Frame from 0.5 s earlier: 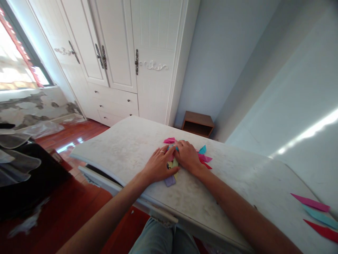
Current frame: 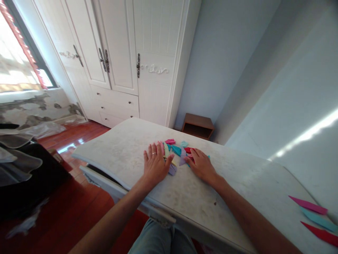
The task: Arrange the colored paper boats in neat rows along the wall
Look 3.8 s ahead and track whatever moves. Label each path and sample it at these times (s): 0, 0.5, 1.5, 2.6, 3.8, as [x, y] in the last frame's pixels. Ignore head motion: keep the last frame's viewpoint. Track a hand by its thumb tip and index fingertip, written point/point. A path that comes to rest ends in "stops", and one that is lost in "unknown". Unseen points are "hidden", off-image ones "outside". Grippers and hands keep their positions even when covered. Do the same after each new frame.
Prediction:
magenta paper boat: [309, 205] [309, 205] [309, 205] [299, 203] [194, 174]
light blue paper boat: [320, 220] [320, 220] [320, 220] [305, 212] [187, 171]
bright pink paper boat: [170, 142] [170, 142] [156, 146] [155, 140] [155, 140]
lavender paper boat: [172, 170] [179, 175] stops
yellow paper boat: [175, 161] [175, 152] stops
light pink paper boat: hidden [165, 183] [167, 191] [172, 165] [172, 165]
red paper boat: [204, 166] [204, 166] [190, 175] [186, 160] [186, 160]
deep pink paper boat: [202, 158] [202, 158] [190, 167] [196, 162] [196, 162]
turquoise paper boat: [208, 157] [197, 163] [196, 164] [203, 167] [203, 167]
red paper boat: [188, 150] [210, 166] stops
light pink paper boat: [191, 153] [191, 153] [200, 163] [208, 169] [208, 169]
lavender paper boat: [183, 157] [195, 153] stops
left hand: [171, 156]/[159, 144] [178, 163]/[173, 140] [171, 184]/[165, 152] [169, 159]/[172, 149] [159, 159]/[162, 153]
right hand: [185, 157]/[190, 149] [186, 165]/[188, 142] [191, 166]/[195, 151] [288, 198]/[297, 199] [158, 182]/[158, 161]

